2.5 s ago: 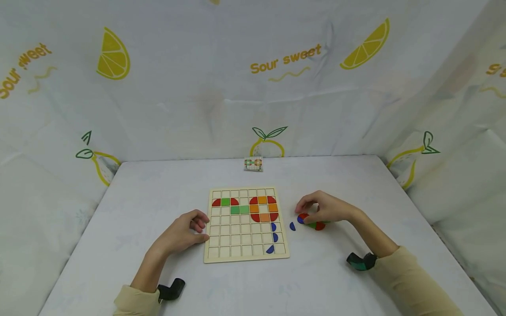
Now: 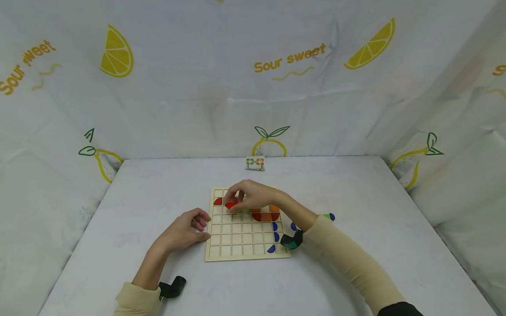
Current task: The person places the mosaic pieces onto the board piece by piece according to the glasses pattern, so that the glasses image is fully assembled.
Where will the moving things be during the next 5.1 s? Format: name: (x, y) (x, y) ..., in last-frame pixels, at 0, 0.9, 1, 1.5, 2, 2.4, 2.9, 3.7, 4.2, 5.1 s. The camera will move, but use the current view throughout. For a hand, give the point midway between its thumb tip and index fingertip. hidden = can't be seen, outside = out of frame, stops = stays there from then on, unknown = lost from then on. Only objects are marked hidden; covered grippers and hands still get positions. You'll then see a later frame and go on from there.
red quarter-circle tile: (231, 205) (281, 202) (288, 204) (299, 210) stops
green square tile: (314, 224) (314, 224) (314, 224) (314, 224) (314, 224) (314, 222) (308, 218) (265, 210) (238, 207) (219, 210)
right hand: (234, 209) (285, 206) (293, 208) (306, 214) (318, 224) (319, 224) (312, 221) (270, 212) (245, 209) (223, 212)

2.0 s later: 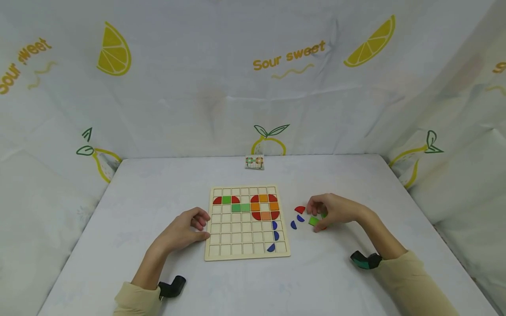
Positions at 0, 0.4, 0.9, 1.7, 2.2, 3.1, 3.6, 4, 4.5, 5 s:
green square tile: (314, 221) (314, 221) (308, 217) (265, 209) (238, 207) (218, 209) stops
right hand: (318, 223) (319, 223) (312, 220) (270, 211) (244, 209) (222, 211) (222, 212) (228, 211) (249, 206) (274, 203)

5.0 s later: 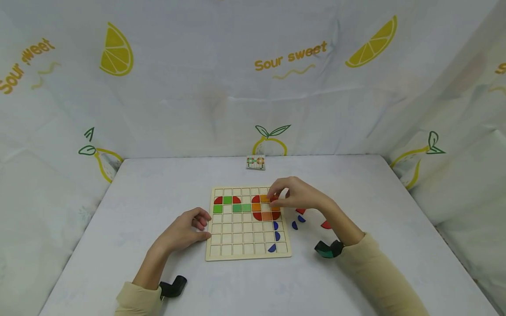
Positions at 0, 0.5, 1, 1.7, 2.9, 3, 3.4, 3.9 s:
red quarter-circle tile: (326, 225) (326, 225) (326, 225) (326, 225) (327, 225) (327, 225) (327, 224) (316, 214)
right hand: (275, 204) (301, 206) (322, 211) (335, 218) (335, 228) (335, 229) (335, 227) (324, 218)

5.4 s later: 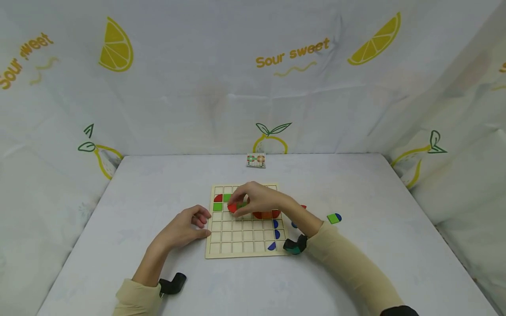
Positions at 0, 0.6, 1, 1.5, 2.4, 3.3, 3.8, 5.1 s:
red quarter-circle tile: (232, 208) (217, 216) stops
green square tile: (333, 219) (333, 219) (333, 219) (333, 219) (333, 219) (333, 219) (333, 219) (315, 216)
right hand: (237, 213) (223, 221) (222, 220) (224, 217) (256, 208) (318, 217) (338, 224) (319, 219)

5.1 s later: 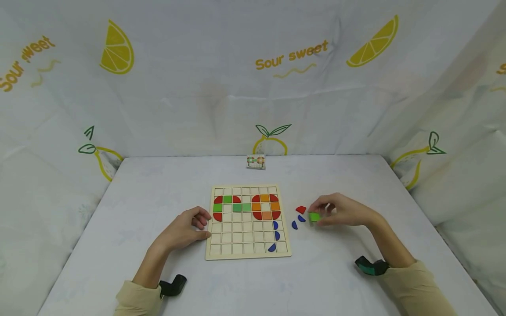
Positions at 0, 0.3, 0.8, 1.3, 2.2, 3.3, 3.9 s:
green square tile: (315, 217) (298, 215) (266, 213) (241, 216) (227, 217) stops
right hand: (319, 220) (301, 218) (270, 217) (246, 221) (231, 221) (259, 214) (297, 209)

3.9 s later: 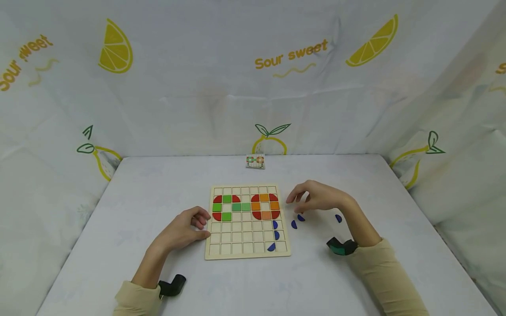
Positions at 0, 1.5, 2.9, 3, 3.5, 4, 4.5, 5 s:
red quarter-circle tile: hidden (299, 206) (257, 203) (253, 203) (242, 209) (236, 215) stops
right hand: (297, 209) (305, 209) (260, 207) (257, 208) (247, 210) (243, 214) stops

